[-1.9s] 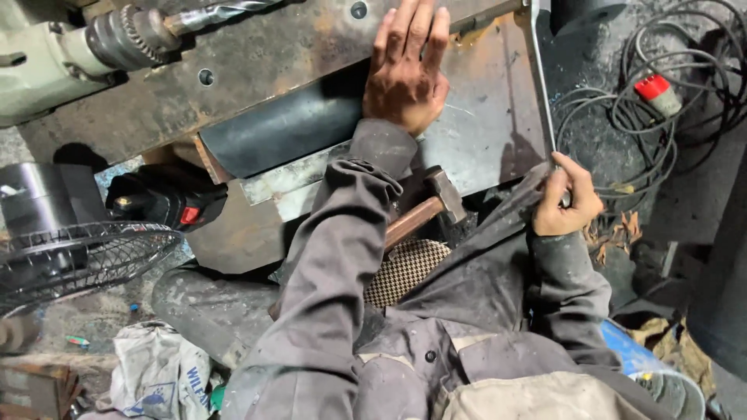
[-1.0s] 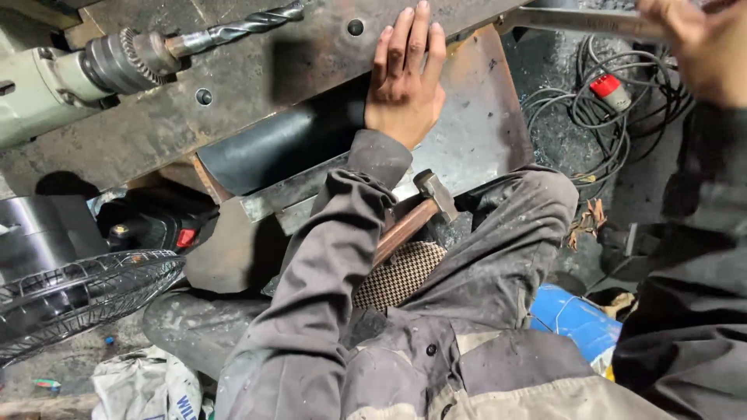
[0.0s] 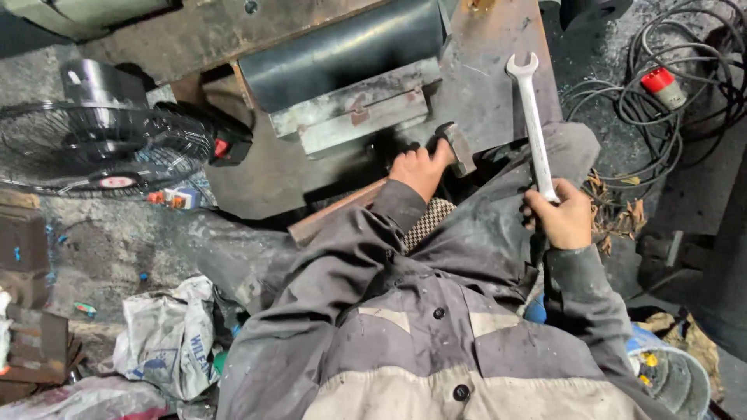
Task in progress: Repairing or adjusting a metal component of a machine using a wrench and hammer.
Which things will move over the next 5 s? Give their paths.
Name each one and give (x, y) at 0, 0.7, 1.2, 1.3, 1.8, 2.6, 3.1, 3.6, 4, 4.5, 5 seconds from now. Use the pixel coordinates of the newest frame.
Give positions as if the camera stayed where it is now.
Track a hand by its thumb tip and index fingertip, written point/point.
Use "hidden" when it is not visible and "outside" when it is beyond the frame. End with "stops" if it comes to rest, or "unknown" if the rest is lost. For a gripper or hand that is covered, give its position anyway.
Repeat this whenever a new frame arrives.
silver combination wrench: (537, 146) (546, 138) (598, 106) (596, 102) (592, 114) (478, 190) (496, 179) (499, 186) (491, 182) (453, 204) (479, 170)
hammer with brown handle: (385, 189) (470, 118) (494, 86) (504, 86) (480, 94) stops
left hand: (431, 162)/(442, 139) (498, 97)/(472, 38) (511, 65)/(498, 20) (511, 62)/(501, 18) (449, 160)/(450, 146) (376, 181)/(404, 180) (388, 182)/(411, 182) (391, 184)/(414, 187) (391, 186)/(415, 188) (388, 178)/(412, 179) (386, 183)/(407, 186)
right hand: (533, 189)/(535, 187) (550, 173)/(543, 184) (569, 162)/(561, 174) (565, 161)/(560, 172) (553, 192)/(560, 197) (474, 207)/(453, 180) (473, 185)/(499, 175) (482, 198)/(504, 183) (483, 194)/(489, 171) (445, 196)/(442, 184) (464, 182)/(487, 171)

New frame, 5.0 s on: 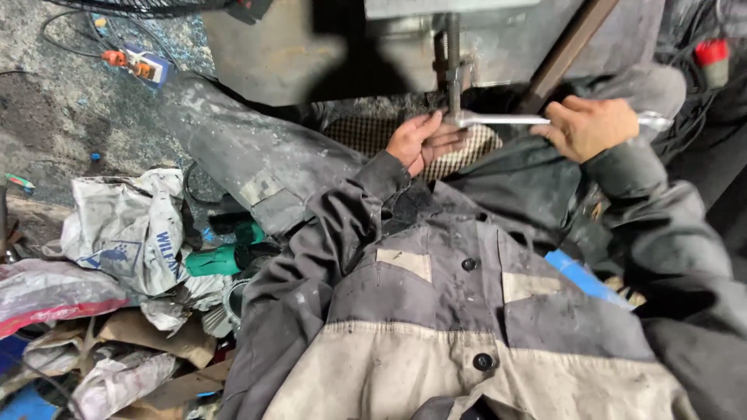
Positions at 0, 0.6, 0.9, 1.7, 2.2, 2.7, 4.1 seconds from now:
silver combination wrench: (554, 120) (570, 128) (575, 136) (568, 130) (555, 140) (553, 155) (558, 164)
left hand: (436, 112)/(456, 122) (431, 109)/(459, 123) (433, 106)/(461, 119) (445, 109)/(466, 115) (455, 129)/(465, 115) (446, 136)/(460, 130) (430, 101)/(453, 112)
right hand: (532, 131)/(562, 125) (545, 140)/(554, 115) (548, 147)/(558, 117) (532, 128)/(566, 130) (535, 145)/(559, 139) (518, 151)/(525, 156) (553, 170)/(563, 165)

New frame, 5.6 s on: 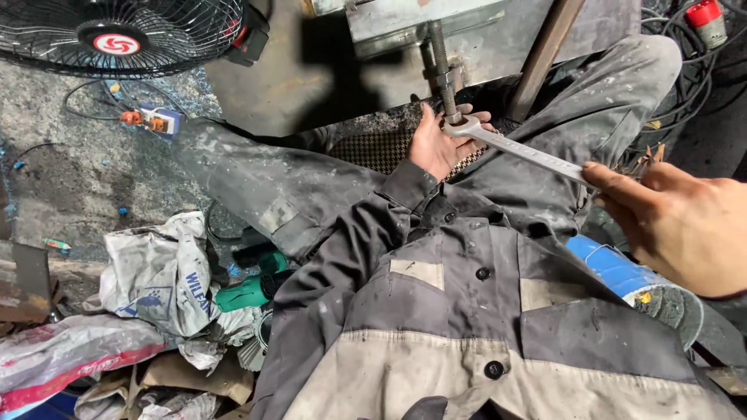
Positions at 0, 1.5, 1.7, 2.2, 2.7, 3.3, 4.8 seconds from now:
silver combination wrench: (566, 170) (578, 154) (560, 173) (571, 125) (558, 151) (567, 131) (558, 163)
left hand: (422, 102)/(472, 106) (437, 102)/(485, 101) (435, 106)/(480, 105) (439, 109)/(470, 103) (434, 106)/(480, 107) (430, 110)/(459, 109) (414, 105)/(482, 111)
right hand: (600, 205)/(588, 167) (602, 196)/(620, 159) (579, 215)/(589, 169) (625, 134)/(623, 123) (604, 196)/(616, 157) (624, 167)/(613, 133) (597, 199)/(610, 172)

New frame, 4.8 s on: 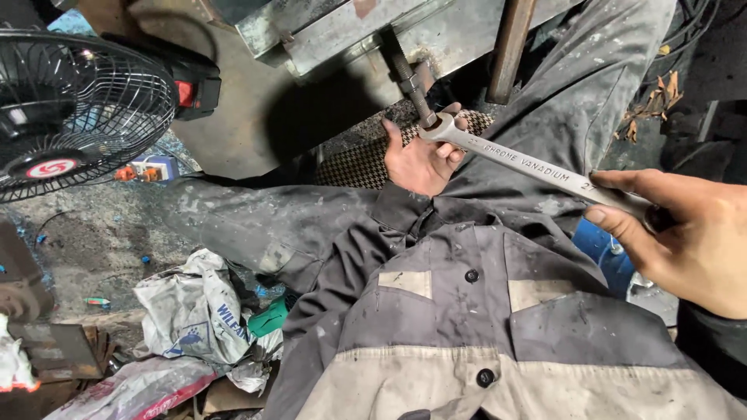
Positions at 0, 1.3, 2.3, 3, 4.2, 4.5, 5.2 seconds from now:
silver combination wrench: (543, 170) (565, 141) (502, 186) (499, 184) (521, 138) (505, 95) (535, 145)
long threaded bolt: (410, 84) (405, 85) (394, 77) (401, 86) (408, 82) (405, 94) (417, 78)
left hand: (381, 119)/(456, 106) (390, 115)/(452, 105) (407, 109)/(444, 105) (407, 114)/(440, 101) (411, 122)/(439, 109) (411, 117)/(431, 98) (380, 109)/(432, 98)
right hand: (592, 209)/(604, 173) (630, 178)/(616, 135) (564, 233)/(534, 179) (554, 239)/(526, 184) (601, 166)/(584, 131) (582, 66)/(579, 46) (572, 184)/(578, 147)

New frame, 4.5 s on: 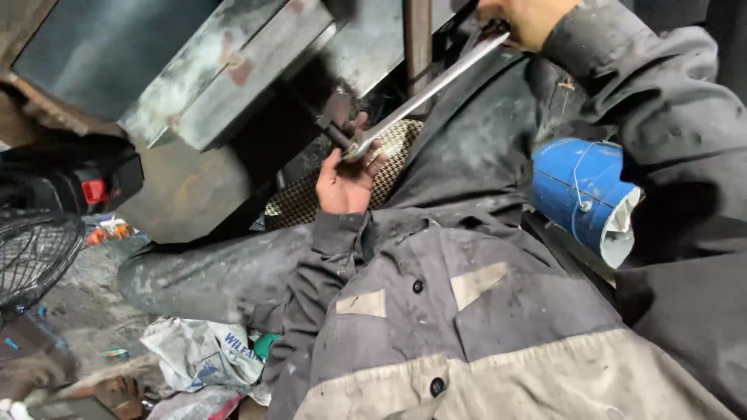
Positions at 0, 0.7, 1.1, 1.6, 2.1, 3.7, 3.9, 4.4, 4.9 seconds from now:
silver combination wrench: (430, 90) (440, 161) (418, 188) (433, 136) (443, 103) (415, 88) (441, 106) (435, 198) (460, 121)
long threaded bolt: (327, 126) (317, 122) (306, 131) (312, 126) (307, 132) (303, 118) (308, 131) (323, 146) (361, 103)
left hand: (336, 149)/(351, 123) (306, 150)/(352, 123) (308, 154)/(359, 130) (313, 149)/(343, 128) (307, 157)/(358, 133) (316, 147)/(333, 133) (310, 156)/(341, 148) (313, 163)/(363, 139) (329, 135)/(357, 131)
right hand: (494, 38)/(484, 20) (487, 190)/(481, 152) (462, 232)/(459, 181) unknown

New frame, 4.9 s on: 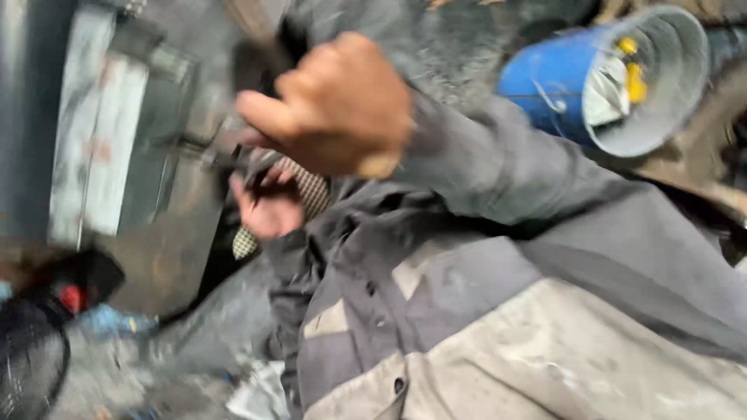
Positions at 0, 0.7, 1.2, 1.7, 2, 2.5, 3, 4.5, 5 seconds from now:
silver combination wrench: (254, 146) (302, 118) (260, 253) (299, 124) (311, 83) (333, 148) (277, 279) (298, 232) (340, 30)
long threaded bolt: (208, 154) (218, 187) (188, 220) (228, 188) (222, 176) (201, 199) (186, 231) (195, 219) (231, 155)
left hand: (230, 182)/(251, 168) (264, 199)/(270, 192) (255, 210)/(254, 175) (268, 200)/(262, 177) (270, 195)/(258, 175) (273, 204)/(263, 179) (257, 206)/(264, 183) (266, 204)/(262, 181) (258, 214)/(245, 195)
right hand: (255, 136)/(284, 113) (297, 26)/(311, 17) (285, 257)/(289, 215) unknown

